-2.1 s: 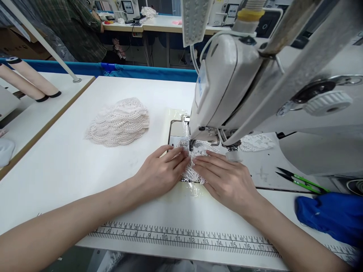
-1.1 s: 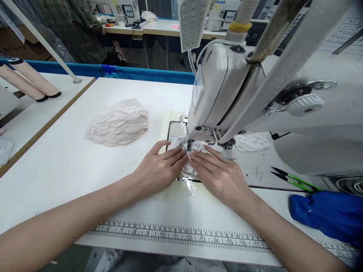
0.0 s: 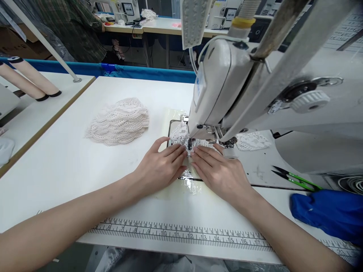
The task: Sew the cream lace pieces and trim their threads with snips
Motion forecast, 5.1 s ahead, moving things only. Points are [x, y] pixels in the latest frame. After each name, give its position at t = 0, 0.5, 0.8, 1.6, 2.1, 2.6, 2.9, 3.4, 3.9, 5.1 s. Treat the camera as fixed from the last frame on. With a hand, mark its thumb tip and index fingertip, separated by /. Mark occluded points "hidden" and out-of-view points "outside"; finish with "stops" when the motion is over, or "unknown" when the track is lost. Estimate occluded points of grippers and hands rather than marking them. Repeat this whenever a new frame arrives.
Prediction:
cream lace piece: [187, 142] [186, 138] [185, 135] [175, 185] [176, 186] [175, 177] [178, 176] [179, 175] [180, 175] [182, 186]
left hand: [186, 163]/[190, 154] [188, 161]/[190, 148] [186, 157]/[189, 144] [180, 166]/[179, 154] [183, 170]/[178, 168] [166, 164]/[182, 155] [186, 168]/[185, 169] [178, 170]/[169, 184] [174, 169]/[168, 181] [184, 179]/[192, 176]
right hand: [195, 161]/[194, 156] [194, 159]/[192, 153] [199, 159]/[196, 154] [208, 153]/[207, 157] [197, 160]/[203, 162] [190, 169]/[190, 171] [184, 176]/[188, 167] [194, 169]/[191, 167] [195, 170]/[191, 170] [198, 190]/[187, 199]

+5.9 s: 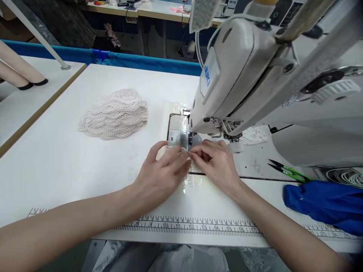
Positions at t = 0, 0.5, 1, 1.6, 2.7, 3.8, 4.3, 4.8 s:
cream lace piece: [173, 155] [179, 150] [180, 150] [182, 147] [183, 146] [187, 147] [182, 142] [181, 139]
left hand: [182, 167]/[191, 161] [188, 166]/[193, 153] [190, 163]/[192, 150] [191, 164]/[193, 150] [174, 160]/[180, 163] [188, 148]/[183, 160] [185, 159]/[190, 153] [185, 156]/[190, 151]
right hand: [193, 151]/[192, 157] [206, 156]/[192, 150] [205, 155]/[196, 148] [206, 154]/[197, 147] [199, 157]/[192, 153] [199, 146]/[195, 147] [197, 158]/[195, 156] [196, 158]/[195, 153]

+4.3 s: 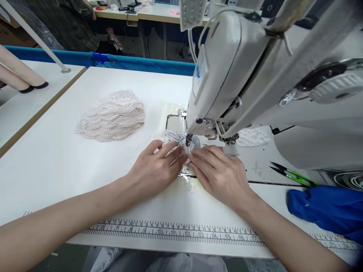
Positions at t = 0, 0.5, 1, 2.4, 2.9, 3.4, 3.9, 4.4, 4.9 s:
cream lace piece: [179, 144] [178, 141] [176, 139] [177, 132] [177, 131] [176, 130] [185, 158] [192, 158] [194, 157]
left hand: [181, 162]/[187, 156] [181, 158]/[187, 153] [184, 163]/[187, 155] [182, 159]/[188, 149] [183, 159]/[188, 148] [182, 157]/[186, 146] [177, 155]/[180, 151] [176, 157]/[190, 157] [179, 160]/[192, 158]
right hand: [194, 160]/[192, 158] [193, 160]/[193, 156] [196, 158]/[191, 152] [202, 156]/[190, 150] [203, 155]/[190, 150] [203, 156]/[191, 152] [194, 164]/[188, 162] [196, 154]/[196, 142] [196, 152]/[193, 141]

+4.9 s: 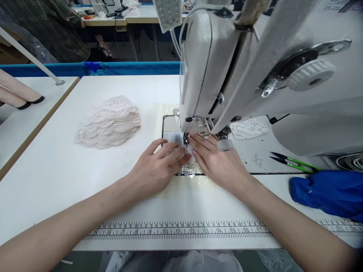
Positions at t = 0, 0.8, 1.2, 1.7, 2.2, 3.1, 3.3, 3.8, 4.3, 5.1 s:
cream lace piece: [192, 155] [191, 150] [192, 146] [191, 143] [194, 143] [194, 140] [194, 139] [194, 137] [194, 140] [88, 187]
left hand: [177, 160]/[190, 156] [177, 159]/[188, 155] [176, 160]/[186, 158] [177, 158]/[186, 155] [174, 157]/[184, 152] [175, 153]/[185, 145] [175, 152]/[183, 143] [176, 148]/[182, 139] [178, 154]/[184, 143] [88, 198]/[60, 195]
right hand: [194, 150]/[190, 139] [200, 153]/[188, 151] [204, 153]/[190, 153] [203, 153]/[189, 151] [204, 153]/[190, 152] [204, 152]/[190, 149] [204, 152]/[191, 149] [202, 151]/[190, 144] [208, 146]/[198, 144] [122, 180]/[135, 181]

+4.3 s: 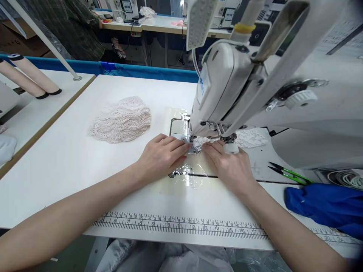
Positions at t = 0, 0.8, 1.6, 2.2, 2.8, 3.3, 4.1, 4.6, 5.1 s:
cream lace piece: [201, 143] [134, 161] [102, 157] [128, 118] [124, 118] stops
cream lace piece: [251, 138] [251, 138] [251, 138] [251, 138] [251, 138] [242, 134] [204, 184] [188, 214] [187, 187]
left hand: [185, 154]/[191, 145] [113, 181]/[87, 176] [51, 150]/[52, 155] [101, 115]/[107, 115] [119, 134]/[129, 115] [175, 176]/[184, 168] [205, 186]/[219, 161] [194, 188]/[192, 193] [182, 163]/[179, 168]
right hand: [213, 150]/[203, 148] [140, 169]/[148, 173] [75, 154]/[100, 159] [124, 115]/[123, 109] [155, 170]/[150, 165] [244, 144]/[241, 147] [212, 189]/[213, 191] [199, 203]/[197, 186] [195, 168]/[193, 164]

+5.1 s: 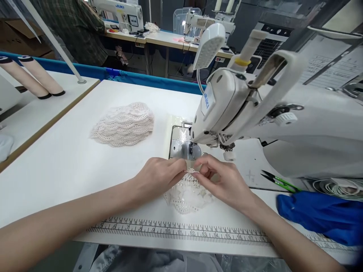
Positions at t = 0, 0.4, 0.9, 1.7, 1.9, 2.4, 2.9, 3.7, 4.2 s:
cream lace piece: [188, 192] [190, 190] [189, 193] [193, 187] [195, 184] [193, 175] [193, 172] [193, 170] [192, 162]
left hand: [184, 168]/[181, 173] [184, 173]/[184, 177] [185, 176]/[193, 174] [181, 167]/[186, 161] [185, 174]/[189, 169] [190, 174]/[193, 161] [193, 172]/[193, 158] [192, 170]/[193, 156] [188, 182]/[187, 169]
right hand: [196, 173]/[194, 169] [199, 179]/[194, 177] [199, 185]/[196, 192] [192, 162]/[193, 167] [193, 159]/[192, 164] [200, 164]/[194, 158] [201, 161]/[197, 154] [201, 160]/[197, 152] [201, 168]/[198, 165]

